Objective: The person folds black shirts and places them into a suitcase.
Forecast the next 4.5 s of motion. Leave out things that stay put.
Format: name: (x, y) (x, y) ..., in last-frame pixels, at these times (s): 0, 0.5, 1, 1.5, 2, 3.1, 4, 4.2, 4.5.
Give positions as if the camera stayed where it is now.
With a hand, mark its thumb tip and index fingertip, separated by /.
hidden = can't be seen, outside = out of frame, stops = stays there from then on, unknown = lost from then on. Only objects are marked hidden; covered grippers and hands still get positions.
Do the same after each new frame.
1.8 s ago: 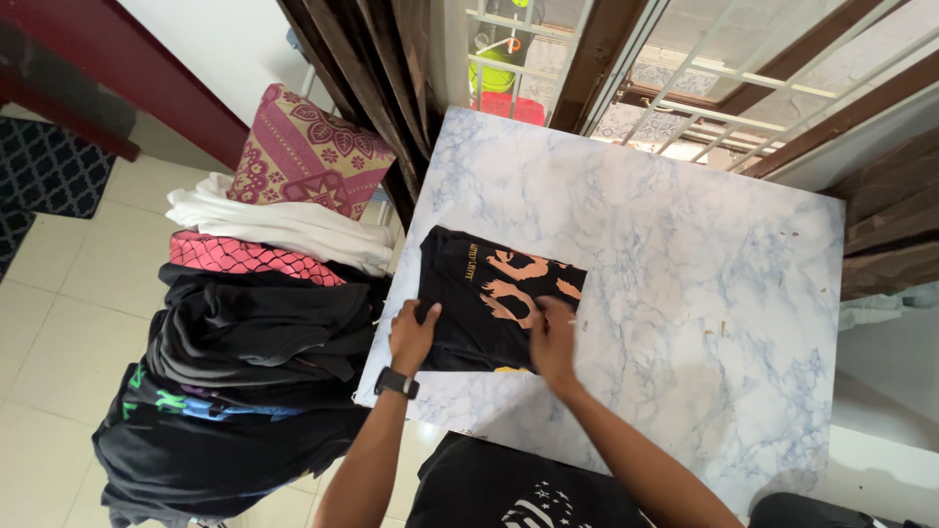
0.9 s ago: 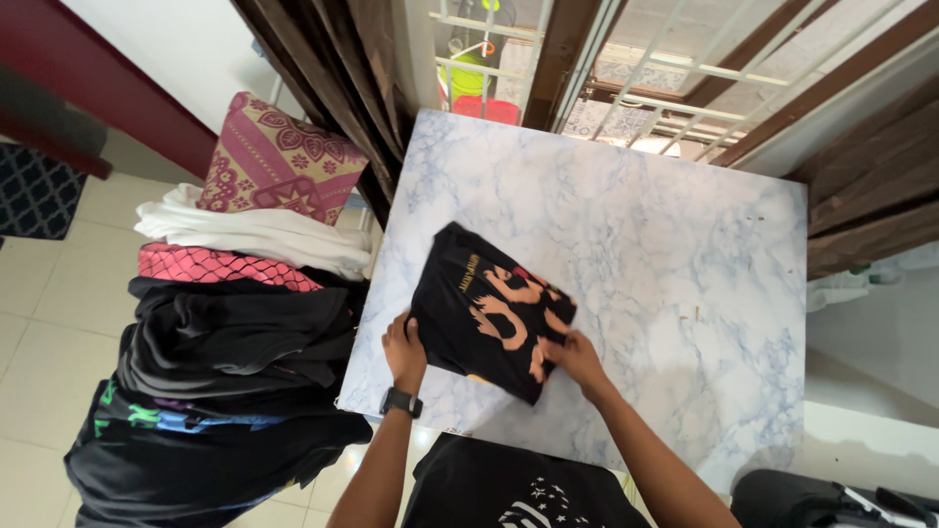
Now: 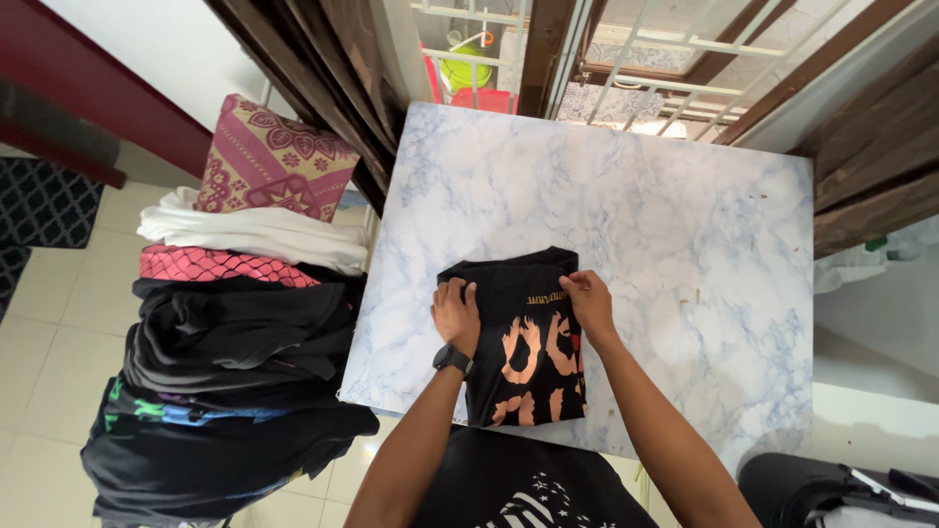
black Pink Floyd T-shirt: (522, 337) (516, 336) (518, 338) (518, 337) (519, 335) (518, 337) (518, 346) (517, 347) (515, 355)
left hand: (473, 284)/(464, 283) (444, 285)/(445, 292) (463, 275)/(461, 276) (450, 274)/(450, 275) (444, 275)/(444, 276) (455, 304)/(453, 308) (467, 369)/(463, 371) (475, 402)/(466, 409) (465, 418)/(454, 425)
right hand: (564, 280)/(569, 281) (571, 282)/(570, 286) (544, 265)/(545, 261) (558, 258)/(563, 267) (574, 253)/(577, 263) (569, 293)/(565, 299) (568, 336)/(578, 324) (555, 367)/(561, 363) (575, 380)/(572, 385)

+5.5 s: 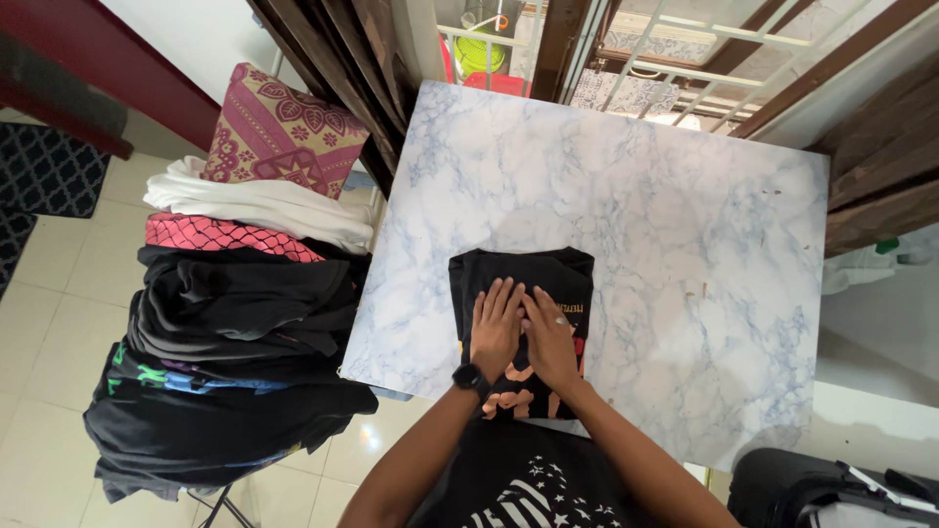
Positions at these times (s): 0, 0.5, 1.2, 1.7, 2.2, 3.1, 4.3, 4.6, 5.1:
black Pink Floyd T-shirt: (522, 334) (520, 334) (512, 335) (512, 334) (514, 336) (552, 319) (546, 310) (544, 311) (543, 319)
left hand: (518, 312)/(515, 287) (487, 293)/(469, 269) (486, 278)/(475, 257) (499, 323)/(499, 293) (484, 310)/(434, 294) (484, 292)/(499, 277) (501, 342)/(491, 337) (492, 366)/(492, 339) (488, 373)/(478, 353)
right hand: (530, 322)/(533, 299) (536, 323)/(550, 292) (528, 287)/(537, 261) (510, 337)/(512, 309) (511, 332)/(515, 304) (593, 281)/(576, 280) (596, 330)/(595, 338) (590, 354)/(598, 364) (581, 371)/(580, 372)

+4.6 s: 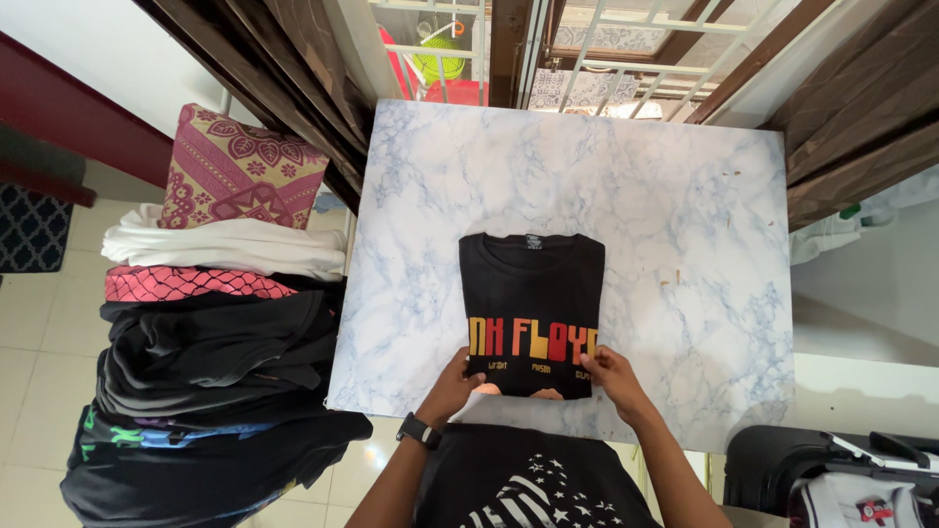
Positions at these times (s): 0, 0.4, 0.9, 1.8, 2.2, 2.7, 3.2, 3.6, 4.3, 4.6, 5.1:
black Pink Floyd T-shirt: (531, 315) (531, 324) (528, 335) (523, 327) stops
left hand: (484, 375)/(483, 348) (481, 382)/(471, 363) (474, 404)/(461, 397) (523, 339)/(520, 309) (522, 343)/(519, 314) (513, 342)/(512, 313) (516, 338)/(515, 312) (534, 368)/(535, 337) (539, 336)/(541, 304) (533, 308)/(532, 280) (530, 302)/(529, 273)
right hand: (581, 355)/(591, 364) (574, 372)/(573, 373) (582, 387)/(589, 398) (534, 327)/(547, 297) (543, 314)/(570, 288) (521, 396)/(522, 360) (540, 361)/(555, 331) (543, 367)/(550, 336) (532, 377)/(547, 339) (535, 369)/(545, 338) (539, 297)/(547, 267)

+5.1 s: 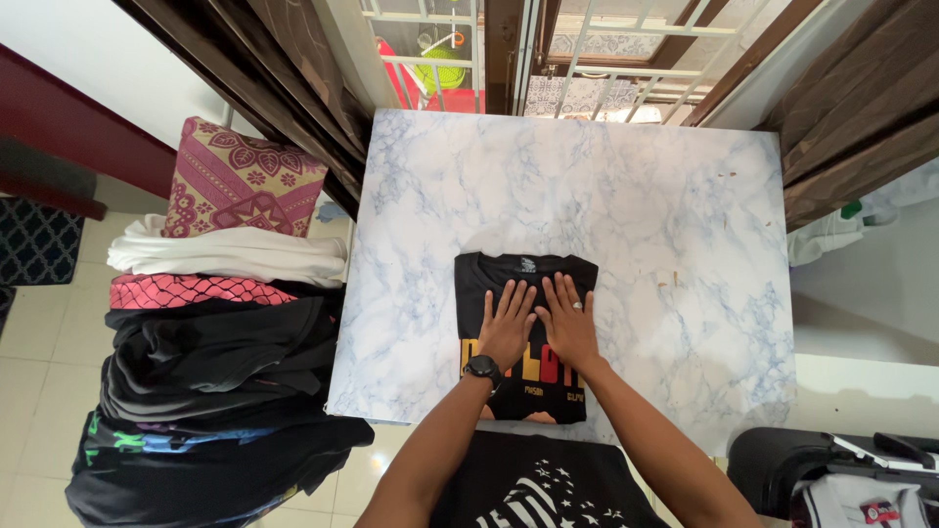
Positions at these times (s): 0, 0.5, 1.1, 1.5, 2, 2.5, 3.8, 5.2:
black Pink Floyd T-shirt: (525, 336) (525, 336) (525, 336) (525, 336) (513, 342) (512, 351) (920, 493) outside
left hand: (533, 315)/(531, 286) (536, 309)/(531, 277) (534, 311)/(531, 279) (527, 313)/(524, 280) (468, 323)/(453, 308) (489, 335)/(476, 316) (837, 457)/(794, 402) outside
right hand: (542, 309)/(549, 279) (541, 300)/(552, 269) (540, 302)/(548, 273) (541, 302)/(551, 272) (554, 317)/(581, 314) (549, 325)/(562, 326) (820, 456)/(845, 421) outside

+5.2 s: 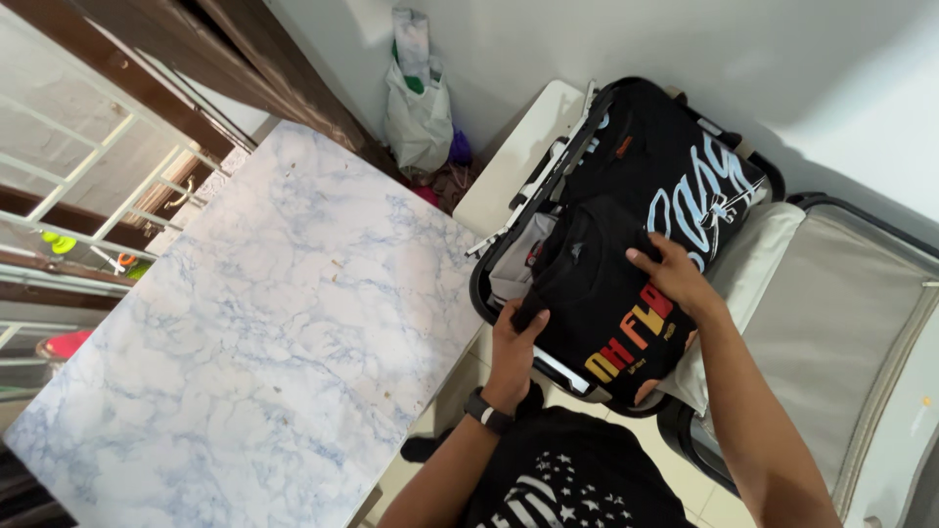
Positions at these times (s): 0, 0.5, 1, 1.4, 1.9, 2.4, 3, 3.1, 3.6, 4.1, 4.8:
black Pink Floyd T-shirt: (609, 301) (596, 289) (608, 289) (613, 295) (603, 292) (602, 292) (591, 292) (590, 291) (591, 295) (604, 288) (607, 287)
left hand: (545, 311)/(540, 311) (521, 311)/(510, 298) (568, 300)/(576, 250) (572, 299)/(569, 250) (537, 310)/(536, 277) (538, 319)/(541, 290) (533, 319)/(521, 321) (537, 322)/(521, 327) (555, 306)/(562, 267) (515, 286)/(512, 279) (582, 251)/(583, 231)
right hand: (630, 250)/(631, 244) (626, 232)/(632, 220) (609, 243)/(623, 213) (573, 225)/(577, 203) (561, 233)/(563, 213) (579, 209)/(585, 191) (565, 201)/(569, 187) (569, 203)/(573, 190) (573, 208)/(582, 195) (588, 212)/(594, 198) (612, 261)/(627, 237)

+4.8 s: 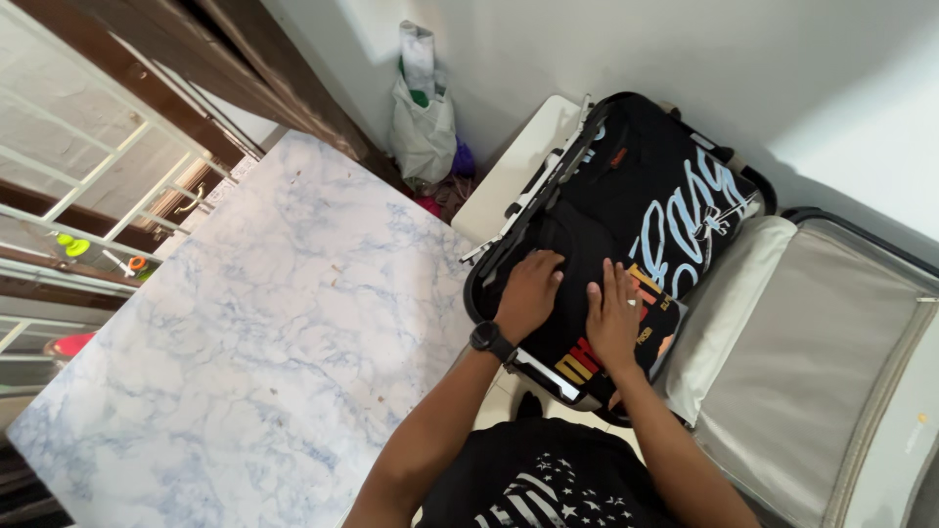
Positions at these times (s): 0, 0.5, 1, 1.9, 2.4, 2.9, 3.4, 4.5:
black Pink Floyd T-shirt: (584, 309) (584, 309) (583, 314) (572, 323) (575, 331) (574, 321) (577, 324) (561, 326)
left hand: (560, 273)/(561, 255) (540, 260)/(531, 253) (532, 256)/(525, 253) (580, 264)/(573, 234) (571, 248)/(559, 238) (568, 250)/(561, 229) (580, 294)/(576, 257) (518, 343)/(516, 309)
right hand: (591, 285)/(607, 262) (592, 288)/(607, 264) (588, 294)/(603, 269) (612, 298)/(627, 280) (613, 305)/(630, 289) (621, 316)/(641, 299) (566, 319)/(588, 285) (566, 314)/(583, 283)

